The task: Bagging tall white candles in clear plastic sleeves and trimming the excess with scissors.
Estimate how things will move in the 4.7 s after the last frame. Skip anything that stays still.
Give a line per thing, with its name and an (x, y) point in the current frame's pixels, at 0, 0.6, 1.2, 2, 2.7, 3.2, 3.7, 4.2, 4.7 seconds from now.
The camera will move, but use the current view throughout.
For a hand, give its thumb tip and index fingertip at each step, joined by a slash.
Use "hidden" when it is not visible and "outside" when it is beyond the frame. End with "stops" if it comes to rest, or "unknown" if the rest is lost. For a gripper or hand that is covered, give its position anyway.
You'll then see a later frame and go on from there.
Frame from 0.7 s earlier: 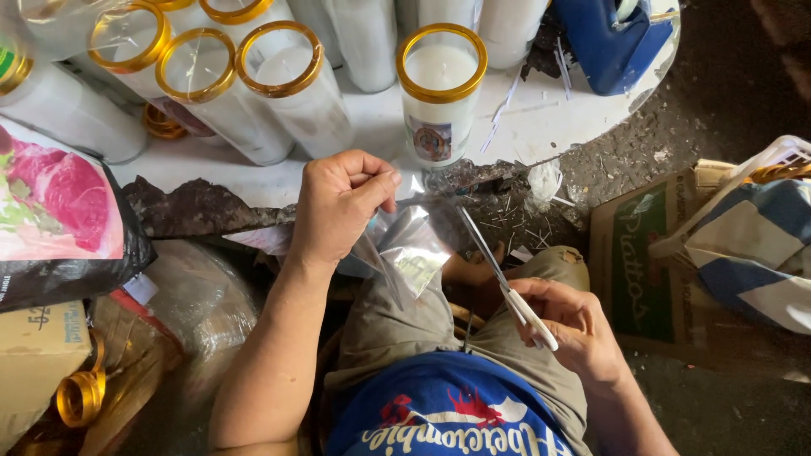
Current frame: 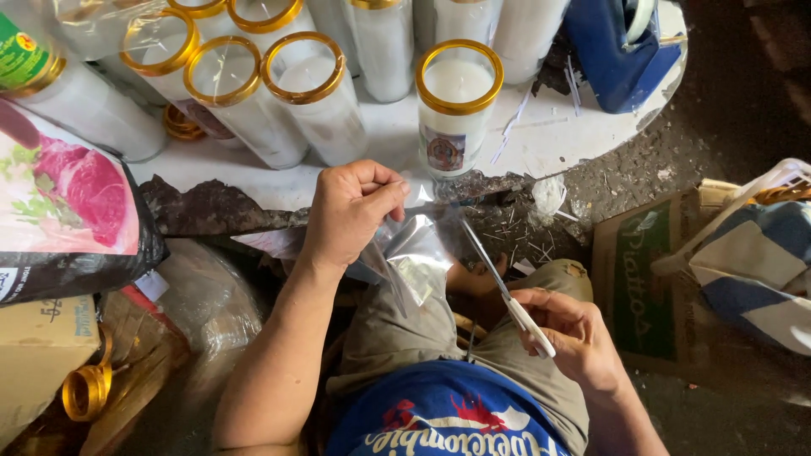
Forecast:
white-handled scissors: (506, 294) (499, 290) (488, 282) (494, 278) (498, 277) (526, 278) (591, 238) (596, 235) (551, 221)
clear plastic sleeve: (413, 251) (418, 260) (423, 265) (439, 274) (447, 286) (439, 292) (448, 291) (516, 280) (503, 253)
left hand: (406, 186)/(406, 197) (410, 199)/(415, 201) (418, 210)/(430, 200) (440, 218)/(453, 212) (452, 232)/(468, 233) (461, 248)/(481, 246) (469, 248)/(483, 240) (502, 272)/(517, 236) (486, 257)/(494, 252)
right hand: (541, 333)/(512, 295) (536, 329)/(508, 290) (527, 327)/(503, 287) (531, 324)/(510, 285) (532, 326)/(511, 285) (561, 314)/(539, 272) (600, 294)/(593, 234) (550, 251)/(593, 183) (533, 247)/(554, 193)

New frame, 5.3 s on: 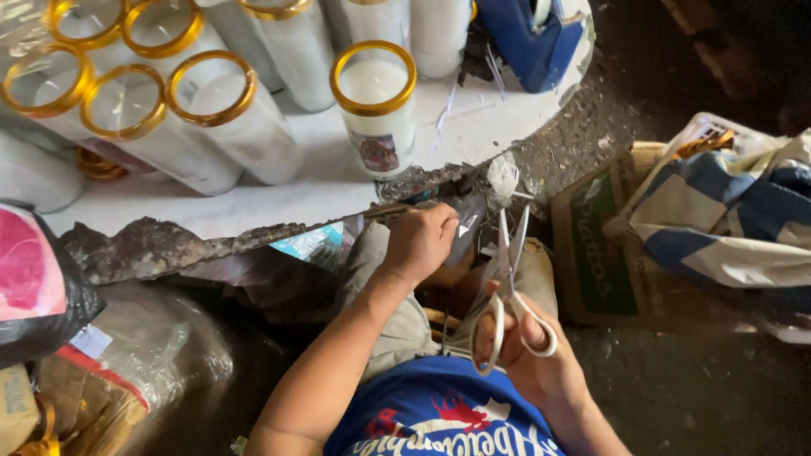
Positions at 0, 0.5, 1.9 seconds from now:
white-handled scissors: (508, 285) (526, 291) (492, 82)
clear plastic sleeve: (466, 225) (492, 243) (425, 252)
left hand: (452, 217)/(449, 229) (480, 246)/(468, 257) (416, 253)/(422, 246)
right hand: (525, 322)/(486, 284) (553, 307)/(500, 295) (504, 159)/(520, 176)

